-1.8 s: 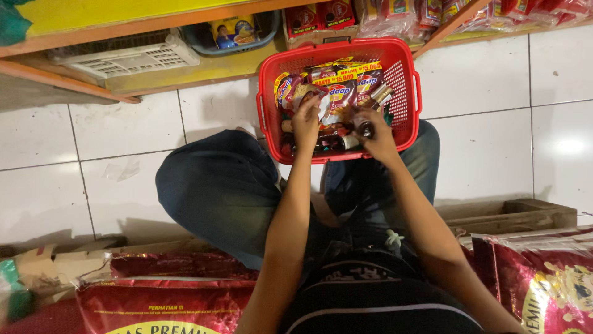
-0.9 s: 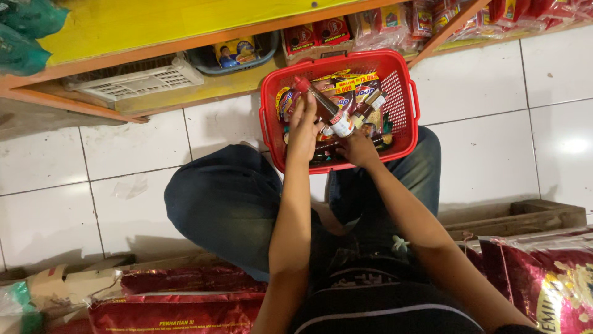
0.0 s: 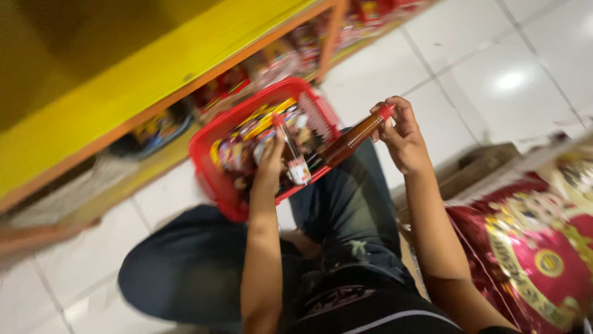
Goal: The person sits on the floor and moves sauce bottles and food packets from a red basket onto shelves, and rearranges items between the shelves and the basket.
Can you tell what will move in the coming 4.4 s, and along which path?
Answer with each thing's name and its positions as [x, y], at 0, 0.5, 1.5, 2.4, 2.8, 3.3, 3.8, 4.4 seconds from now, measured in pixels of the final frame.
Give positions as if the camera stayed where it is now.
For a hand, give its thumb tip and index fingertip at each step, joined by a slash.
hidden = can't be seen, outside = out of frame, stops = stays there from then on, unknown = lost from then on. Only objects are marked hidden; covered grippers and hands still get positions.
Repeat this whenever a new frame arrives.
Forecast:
red-capped sauce bottle with white label: [291, 153] [467, 190] [409, 136] outside outside outside outside outside
ribbed red-capped sauce bottle: [357, 137] [530, 174] [500, 117] [243, 20] outside outside outside outside
left hand: [275, 135]/[292, 133] [484, 189]/[488, 177] [431, 112]/[415, 103] outside outside outside outside outside
right hand: [384, 122]/[386, 103] [580, 161]/outside [515, 123]/[484, 97] [232, 77]/[222, 18] outside outside outside outside

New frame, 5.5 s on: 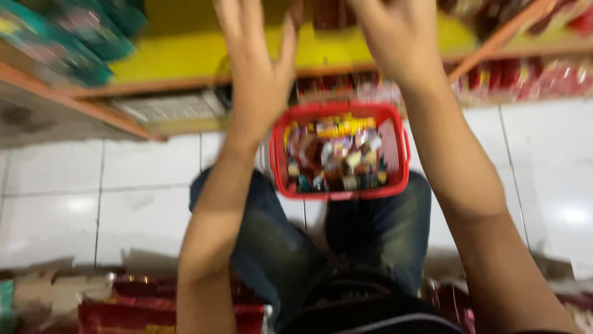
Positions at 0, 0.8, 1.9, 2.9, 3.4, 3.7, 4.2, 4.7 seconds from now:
ribbed red-capped sauce bottle: [331, 13] [296, 139] [310, 141] [317, 139] [334, 143] [335, 146] [346, 150] [346, 145]
loose white bottle label: hidden hidden hidden hidden [365, 169] [372, 178] [358, 178] [352, 171]
gold-necked amber sauce bottle: hidden [378, 167] [402, 141] [335, 175] hidden hidden hidden hidden
left hand: [286, 33]/[260, 3] [301, 147]/[301, 141] [316, 150]/[313, 139] [323, 148]/[320, 137] [336, 152]/[336, 143] [337, 153]/[337, 143] [349, 166]/[351, 155] [342, 165]/[340, 147]
right hand: [316, 7]/outside [378, 164]/[374, 159] [425, 152]/[428, 147] [377, 162]/[386, 157] [378, 180]/[376, 169] [380, 176]/[379, 167] [355, 174]/[357, 148] [350, 179]/[359, 156]

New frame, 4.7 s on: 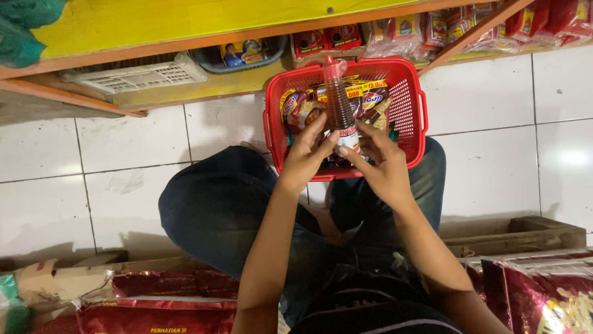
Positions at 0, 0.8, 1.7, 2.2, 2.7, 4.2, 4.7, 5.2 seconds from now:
ribbed red-capped sauce bottle: [339, 109] [349, 105] [333, 121] [333, 128] [327, 129] [281, 101] outside hidden
loose white bottle label: [347, 141] [352, 142] [351, 139] [351, 151] [350, 149] [317, 121] [262, 15] hidden
left hand: [335, 135]/[332, 110] [340, 139]/[335, 103] [343, 139]/[340, 124] [342, 141]/[340, 114] [341, 139]/[337, 118] [308, 115]/[297, 92] [231, 15]/outside unknown
right hand: [344, 153]/[355, 123] [348, 152]/[356, 120] [352, 142]/[356, 119] [348, 154]/[362, 126] [350, 154]/[359, 128] [325, 146]/[335, 108] [239, 47]/outside unknown

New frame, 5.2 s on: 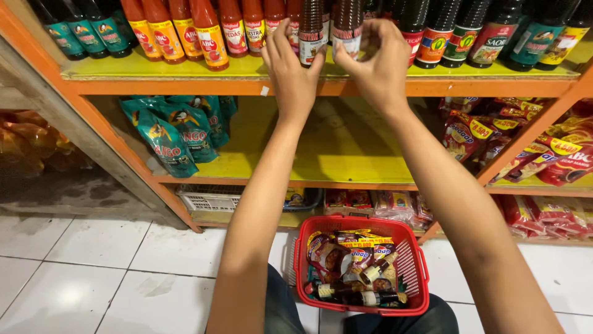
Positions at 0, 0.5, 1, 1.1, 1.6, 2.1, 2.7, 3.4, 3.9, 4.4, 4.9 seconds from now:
red-capped sauce bottle with white label: [310, 31] [301, 28] [302, 28] [304, 29] [321, 35] [325, 40] hidden hidden hidden hidden hidden
ribbed red-capped sauce bottle: [347, 26] [330, 22] [326, 23] [328, 24] hidden hidden hidden hidden hidden hidden hidden
loose white bottle label: [347, 43] [330, 33] [326, 35] [328, 37] hidden hidden hidden hidden hidden hidden hidden
gold-necked amber sauce bottle: [335, 291] [335, 291] [335, 291] [335, 291] [335, 291] [335, 291] [353, 283] [367, 276] [348, 280] [301, 282] outside
gold-necked dark sauce bottle with red emblem: [378, 267] [378, 267] [378, 267] [378, 267] [378, 267] [378, 267] [378, 267] [402, 256] [401, 269] [321, 260] outside
left hand: [321, 46]/[288, 20] [313, 44]/[285, 24] [315, 46]/[286, 23] [314, 48]/[288, 24] [325, 50]/[309, 32] [330, 57]/[310, 41] [374, 238]/[373, 225] [367, 265]/[369, 253] [368, 281]/[368, 270] [289, 266]/[292, 261] outside
right hand: [339, 44]/[361, 28] [326, 38]/[341, 30] [319, 46]/[335, 31] [320, 47]/[337, 32] [337, 35]/[335, 28] [339, 41]/[341, 30] [407, 251]/[404, 244] [383, 263]/[387, 256] [406, 276]/[407, 260] [324, 268]/[316, 242] outside

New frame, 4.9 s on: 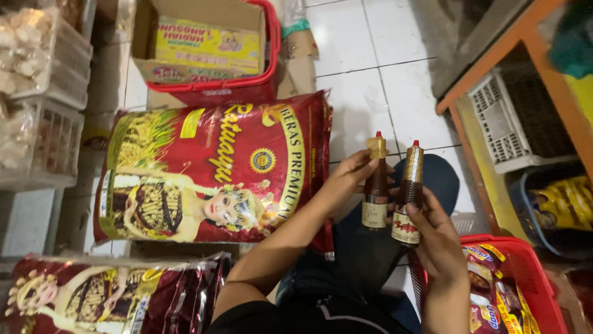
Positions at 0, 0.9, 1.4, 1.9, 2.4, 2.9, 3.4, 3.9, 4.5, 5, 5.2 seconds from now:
gold-necked amber sauce bottle: [375, 184] [362, 183] [500, 208] outside outside hidden hidden hidden hidden hidden hidden
gold-necked dark sauce bottle with red emblem: [409, 197] [381, 208] [497, 248] outside outside outside hidden hidden hidden hidden outside
left hand: [374, 160]/[385, 156] [363, 157]/[374, 146] [481, 232]/[490, 199] outside outside unknown
right hand: [409, 205]/[406, 185] [367, 224]/[378, 195] [465, 248]/[497, 230] outside outside outside outside unknown

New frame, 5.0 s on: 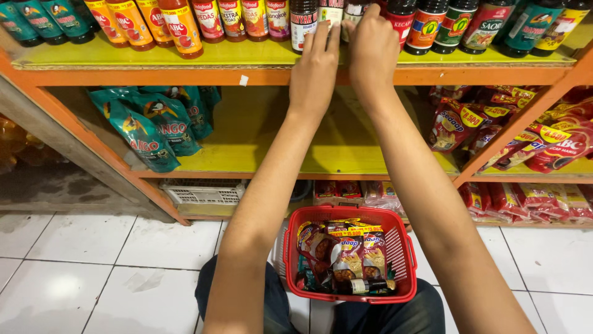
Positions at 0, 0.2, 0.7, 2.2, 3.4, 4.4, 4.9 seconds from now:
gold-necked amber sauce bottle: [331, 14] [329, 14] [330, 18] hidden hidden [353, 48] hidden
gold-necked dark sauce bottle with red emblem: [354, 16] [351, 14] [353, 17] hidden hidden [382, 46] [382, 46]
gold-necked black sauce bottle: [368, 287] [368, 287] [368, 287] [368, 287] [384, 257] [392, 191] [390, 152]
red-capped sauce bottle with white label: hidden hidden hidden hidden [331, 245] [346, 125] [331, 42]
left hand: [325, 54]/[331, 25] [326, 53]/[329, 28] [343, 52]/[334, 33] [342, 237]/[343, 217] [336, 249]/[331, 240] [360, 95]/[344, 81] outside
right hand: [346, 22]/[370, 23] [345, 16]/[368, 18] [347, 21]/[367, 26] [398, 246]/[402, 230] [391, 271]/[392, 253] [411, 182]/[404, 167] [410, 141]/[410, 122]

